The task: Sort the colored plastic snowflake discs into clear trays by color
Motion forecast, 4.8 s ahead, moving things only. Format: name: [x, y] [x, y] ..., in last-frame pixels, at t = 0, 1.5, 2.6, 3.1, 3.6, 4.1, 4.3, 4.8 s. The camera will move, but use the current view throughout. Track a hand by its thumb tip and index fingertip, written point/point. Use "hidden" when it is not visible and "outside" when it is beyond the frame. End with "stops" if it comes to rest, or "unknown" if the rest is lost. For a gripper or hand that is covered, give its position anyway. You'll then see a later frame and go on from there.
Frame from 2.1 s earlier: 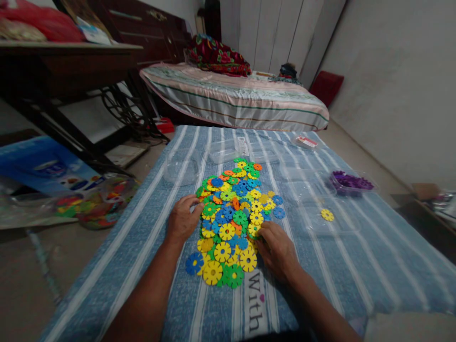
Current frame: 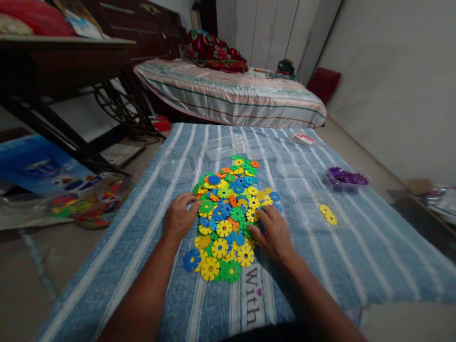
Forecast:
yellow snowflake disc: [253, 229] [320, 216] [320, 216] hidden hidden hidden hidden hidden
yellow snowflake disc: hidden hidden [280, 257] [320, 212] hidden hidden hidden hidden
yellow snowflake disc: [262, 239] [262, 239] [262, 239] [262, 239] [262, 238] [258, 234] [265, 240] [314, 211]
right hand: [251, 226]/[254, 216] [270, 236]/[265, 235] [281, 258]/[280, 257] [314, 214]/[314, 215] [263, 242]/[264, 236] [267, 241]/[261, 240] [273, 239]/[267, 240] [290, 228]/[286, 226]

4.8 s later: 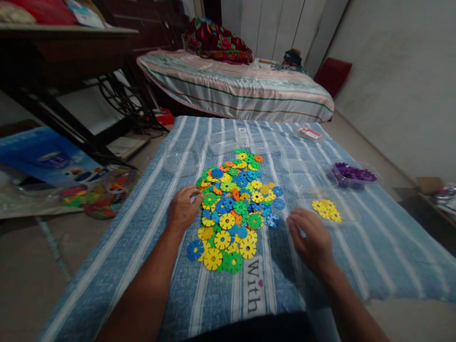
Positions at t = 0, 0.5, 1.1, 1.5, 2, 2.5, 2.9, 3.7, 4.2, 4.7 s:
yellow snowflake disc: [248, 247] [248, 247] [251, 250] [306, 202] hidden hidden hidden hidden hidden hidden
yellow snowflake disc: [251, 236] [251, 236] [251, 236] [251, 236] [251, 236] [253, 236] [253, 232] [290, 216] [314, 205] hidden
right hand: [292, 222]/[288, 220] [249, 254]/[250, 242] [260, 247]/[258, 248] [309, 208]/[309, 209] [268, 235]/[261, 238] [256, 245]/[249, 232] [253, 237]/[250, 234] [322, 199]/[321, 198] [263, 229]/[260, 225] [252, 226]/[251, 217]

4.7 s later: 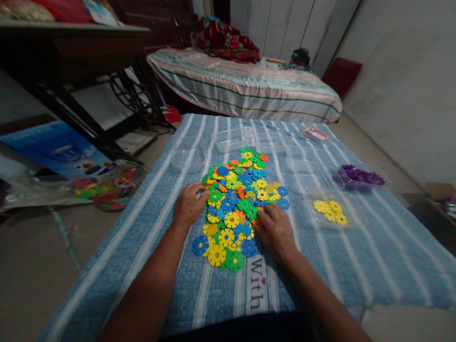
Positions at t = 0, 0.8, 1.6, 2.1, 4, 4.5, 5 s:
yellow snowflake disc: [254, 226] [290, 204] hidden hidden hidden hidden hidden
right hand: [256, 224]/[255, 215] [297, 207]/[294, 206] [254, 223]/[255, 215] [259, 223]/[255, 223] unknown

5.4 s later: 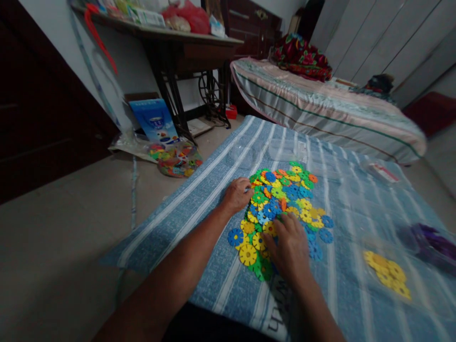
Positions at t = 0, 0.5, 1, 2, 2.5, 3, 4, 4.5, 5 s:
yellow snowflake disc: [269, 229] [336, 232] hidden hidden hidden hidden hidden hidden hidden
yellow snowflake disc: [269, 253] [269, 253] [269, 253] [304, 239] hidden hidden hidden hidden hidden
yellow snowflake disc: [260, 241] [260, 241] [260, 241] [260, 241] [260, 241] [258, 239] [386, 263] hidden hidden
yellow snowflake disc: [247, 254] [247, 254] [247, 254] [247, 254] [247, 254] [247, 254] [247, 254] [247, 254] [263, 252]
right hand: [267, 231]/[271, 223] [330, 238]/[340, 232] [303, 245]/[304, 236] [313, 243]/[312, 246] [333, 245]/[334, 242] [261, 245]/[258, 237] [370, 247]/[371, 246] [244, 258]/[250, 244] [268, 255]/[265, 253]

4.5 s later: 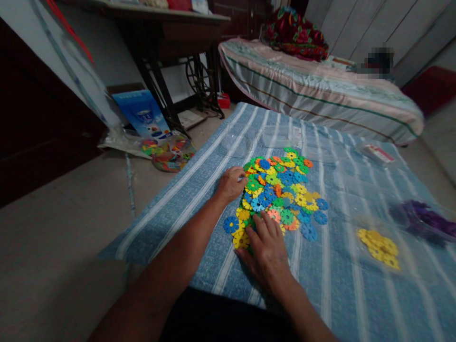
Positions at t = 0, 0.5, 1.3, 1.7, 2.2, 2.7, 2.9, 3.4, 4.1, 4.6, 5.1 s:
yellow snowflake disc: [241, 240] [257, 237] hidden hidden hidden hidden hidden hidden hidden hidden hidden
yellow snowflake disc: hidden [243, 232] [243, 232] [242, 234] [295, 225] hidden hidden hidden hidden hidden hidden
yellow snowflake disc: hidden hidden hidden hidden hidden hidden hidden [264, 232] [268, 234] [350, 224] hidden
right hand: [239, 244]/[245, 231] [262, 240]/[259, 238] [281, 234]/[279, 229] [242, 235]/[242, 229] [296, 231]/[298, 223] [312, 230]/[315, 222] [262, 237]/[262, 226] [272, 232]/[270, 227] [267, 237]/[268, 228] [357, 229]/[359, 233] [261, 252]/[262, 239]

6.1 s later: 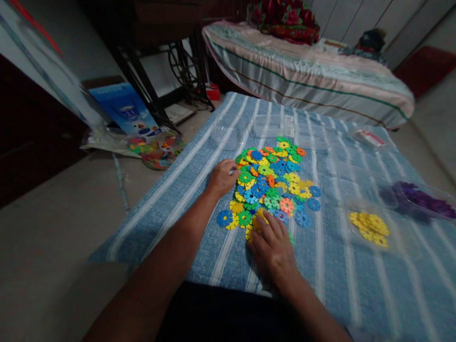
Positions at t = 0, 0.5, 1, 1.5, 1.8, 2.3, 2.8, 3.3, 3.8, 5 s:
yellow snowflake disc: [250, 233] [252, 233] [321, 216] hidden hidden hidden hidden hidden hidden hidden
yellow snowflake disc: [261, 217] [261, 217] [261, 217] [261, 217] [261, 217] [260, 221] [311, 214] hidden hidden hidden
yellow snowflake disc: hidden hidden hidden hidden hidden hidden [261, 229] [261, 229] [262, 228] [348, 231]
right hand: [252, 240]/[249, 237] [254, 239]/[254, 235] [333, 219]/[328, 221] [269, 224]/[274, 211] [256, 223]/[260, 213] [262, 223]/[261, 220] [313, 218]/[311, 217] [282, 228]/[287, 215] [264, 230]/[259, 228] [259, 229]/[261, 220]

